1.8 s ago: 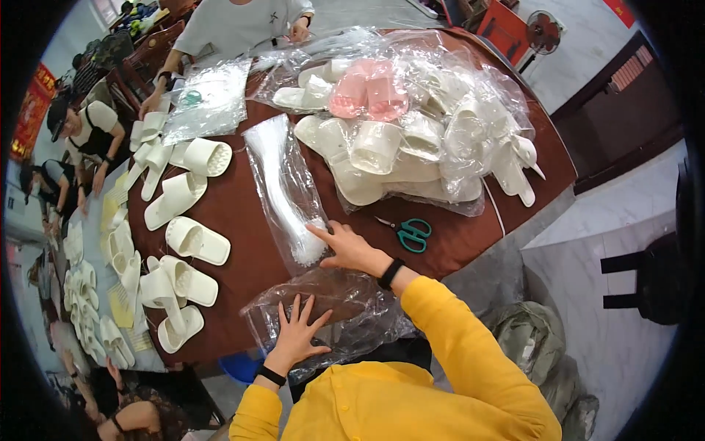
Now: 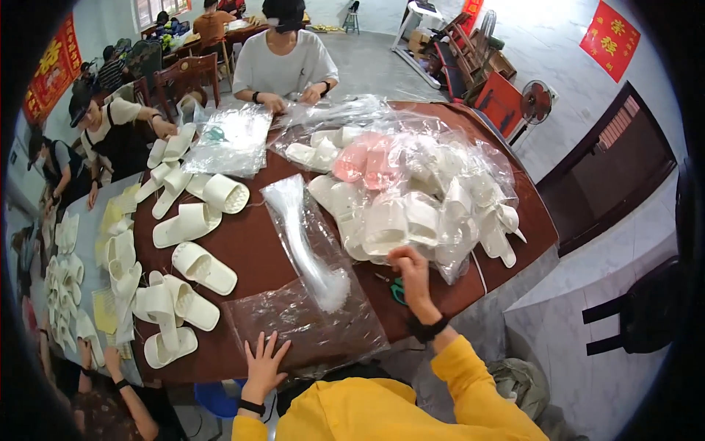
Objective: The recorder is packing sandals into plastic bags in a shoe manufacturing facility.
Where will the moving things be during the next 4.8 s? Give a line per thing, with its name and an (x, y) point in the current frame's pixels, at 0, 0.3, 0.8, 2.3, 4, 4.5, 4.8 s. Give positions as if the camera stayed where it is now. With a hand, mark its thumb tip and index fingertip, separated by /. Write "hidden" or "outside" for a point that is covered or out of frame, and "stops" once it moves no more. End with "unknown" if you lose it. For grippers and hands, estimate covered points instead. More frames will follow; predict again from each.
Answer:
clear plastic bag: (400, 228) (319, 252) (149, 271) (280, 322) (260, 353) stops
pair of white sandals: (402, 223) (335, 242) (162, 259) (156, 262) stops
pair of white sandals: (455, 223) (455, 223) (455, 223) (455, 223) (455, 223) (452, 231) (452, 238)
left hand: (286, 374)/(288, 344) (276, 323)/(299, 320) (133, 310)/(145, 287) (219, 323)/(232, 316) (313, 331)/(307, 304) (305, 363)/(311, 331) (308, 374)/(308, 341)
right hand: (399, 257)/(389, 255) (336, 305)/(324, 312) (160, 338)/(154, 340) (350, 343)/(334, 309) (385, 284)/(391, 261) (451, 261)/(452, 250) (505, 237)/(503, 222)

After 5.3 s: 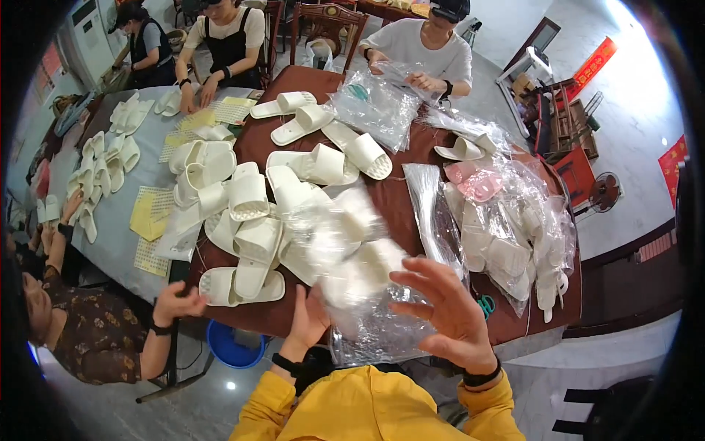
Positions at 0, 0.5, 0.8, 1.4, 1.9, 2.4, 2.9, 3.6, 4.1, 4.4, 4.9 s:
long packet of white plastic ties: (431, 220) (431, 220) (431, 220) (431, 220) (431, 220) (431, 220) (431, 220) (431, 220) (431, 220) (430, 226) (451, 197)
clear plastic bag: (342, 254) (329, 245) (332, 246) (255, 208) (282, 167) (389, 213) (429, 235) (379, 308) stops
pair of white sandals: (347, 254) (333, 245) (332, 249) (265, 226) (241, 220) (305, 221) (288, 221) stops
left hand: (299, 283)/(329, 273) (302, 291)/(299, 275) (263, 292)/(284, 271) (216, 289)/(240, 267) (214, 278)/(238, 258) (228, 256)/(246, 243) (358, 314)/(375, 304) (361, 348)/(367, 337) (411, 322)/(422, 293) (399, 332)/(414, 299) (420, 321)/(428, 295)
right hand: (417, 347)/(416, 261) (373, 228)/(377, 220) (369, 230)/(368, 235) (251, 171)/(266, 183) (202, 144)/(212, 143) (485, 200)/(464, 136) (502, 280)/(512, 262) (447, 322)/(470, 290) (446, 318)/(465, 290) (468, 295)/(479, 272) (502, 221)/(501, 208)

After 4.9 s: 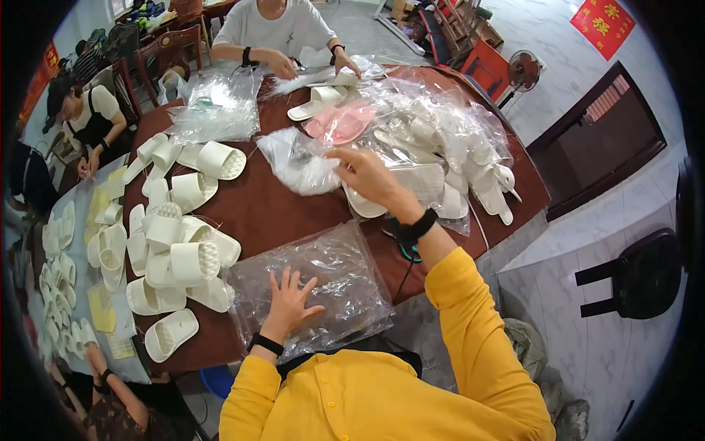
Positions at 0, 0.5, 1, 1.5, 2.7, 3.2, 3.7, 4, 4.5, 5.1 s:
long packet of white plastic ties: (297, 163) (301, 204) stops
clear plastic bag: (416, 183) (416, 183) (414, 173) (386, 160) (132, 324) (120, 334) (158, 382) (103, 300) (99, 311) (115, 290)
pair of white sandals: (416, 182) (416, 182) (414, 173) (383, 156) (121, 326) (116, 333) (158, 386) (115, 339) (113, 318) (96, 283)
left hand: (323, 310)/(318, 280) (316, 322)/(312, 290) (314, 341)/(317, 305) (310, 338)/(301, 304) (162, 354)/(172, 340) (187, 361)/(182, 348) (174, 387)/(179, 360) (127, 373)/(124, 349) (132, 348)/(132, 340) (131, 334)/(130, 320)
right hand: (340, 166)/(330, 152) (397, 220)/(396, 212) (411, 184)/(412, 187) (440, 167)/(441, 162) (151, 295)/(155, 285) (132, 329)/(110, 297) (147, 375)/(118, 343) (108, 303)/(102, 241) (290, 364)/(255, 348) (264, 361)/(231, 339)

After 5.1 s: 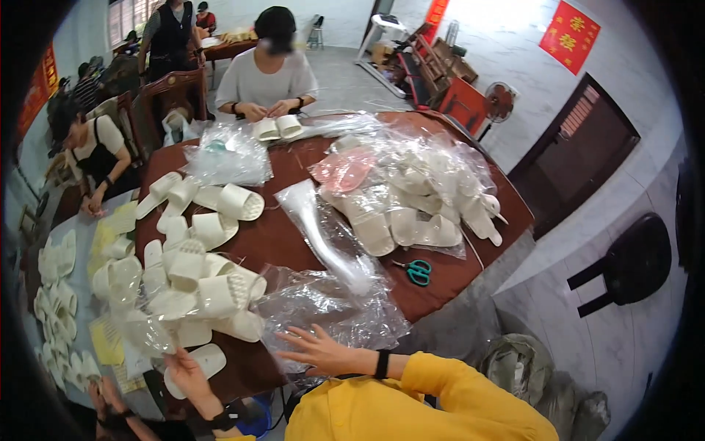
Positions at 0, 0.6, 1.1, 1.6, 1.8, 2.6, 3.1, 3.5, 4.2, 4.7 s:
long packet of white plastic ties: (323, 239) (323, 239) (323, 239) (323, 239) (323, 239) (323, 239) (323, 239) (334, 238) (341, 219) (335, 243)
clear plastic bag: (149, 314) (129, 323) (91, 287) (252, 270) (273, 281) (322, 317) (333, 333) (336, 322) stops
pair of white sandals: (134, 303) (143, 347) stops
left hand: (166, 358)/(165, 344) (92, 325)/(98, 299) (34, 318)/(41, 268) (342, 354)/(330, 328) (370, 341)/(358, 312) (340, 374)/(348, 356) (259, 345)/(265, 340) (346, 369)/(342, 328) (341, 367)/(347, 330) (349, 356)/(348, 322)
right hand: (310, 376)/(280, 355) (317, 380)/(293, 370) (309, 383)/(285, 371) (346, 297)/(329, 295) (370, 285)/(366, 270) (386, 301)/(369, 283) (387, 308)/(371, 291) (395, 296)/(389, 272) (385, 215)/(380, 212) (395, 277)/(380, 271)

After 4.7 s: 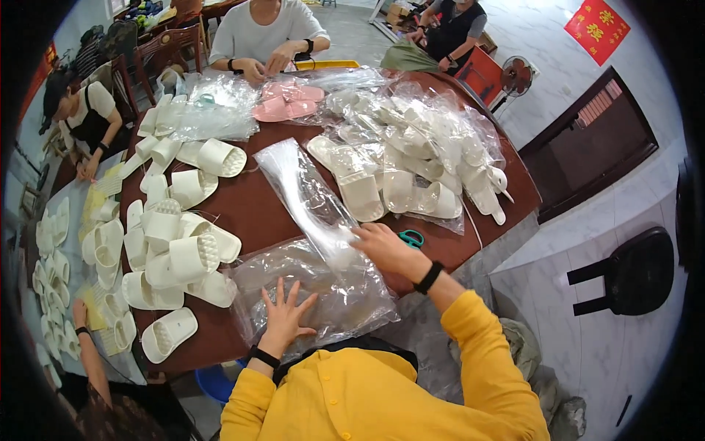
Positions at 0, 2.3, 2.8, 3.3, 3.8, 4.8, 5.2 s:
long packet of white plastic ties: (305, 207) (285, 195) (285, 195) (285, 195) (285, 195) (306, 178) (306, 197)
clear plastic bag: (374, 190) (290, 174) (105, 259) (253, 227) (301, 297) (315, 287) (315, 287)
pair of white sandals: (374, 190) (319, 160) (151, 254) (156, 266) stops
left hand: (315, 334)/(315, 297) (284, 338)/(282, 313) (200, 315)/(194, 299) (183, 309)/(182, 301) (216, 293)/(217, 281) (309, 326)/(309, 296) (316, 302)/(307, 271)
right hand: (369, 252)/(352, 243) (352, 201)/(329, 156) (114, 247)/(73, 196) (316, 226)/(306, 165) (369, 281)/(348, 245) (369, 201)/(361, 195) (368, 239)/(356, 232)

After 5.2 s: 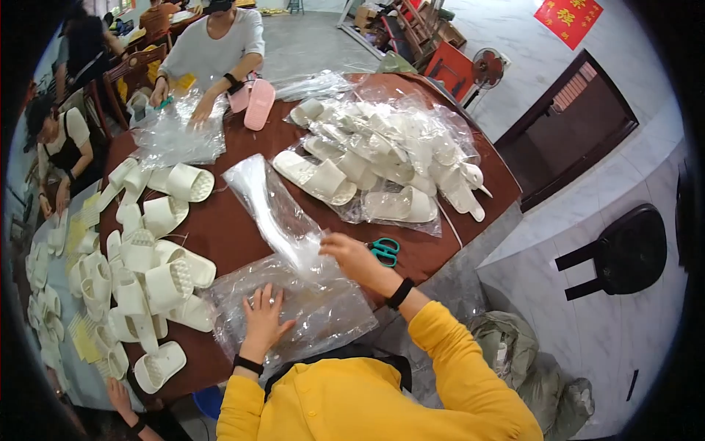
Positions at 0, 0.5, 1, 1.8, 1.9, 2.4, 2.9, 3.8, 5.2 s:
clear plastic bag: (400, 207) (400, 199) (412, 192) (161, 298) (173, 334) (169, 359) (138, 354) (175, 308) (281, 320)
pair of white sandals: (400, 205) (401, 197) (412, 189) (159, 299) (182, 325) (177, 350) (141, 355) (114, 356) (114, 356)
left hand: (293, 323)/(281, 293) (290, 357)/(287, 321) (311, 352)/(307, 320) (232, 325)/(235, 304) (226, 331)/(225, 309) (208, 352)/(196, 331) (179, 349)/(172, 332) (203, 358)/(203, 351) (290, 355)/(283, 315)
right hand: (336, 257)/(323, 252) (367, 216)/(374, 204) (390, 176)/(393, 179) (222, 397)/(174, 359) (194, 418)/(143, 391) (197, 334)/(187, 291) (149, 336)/(138, 301) (189, 315)/(170, 258) (336, 264)/(314, 249)

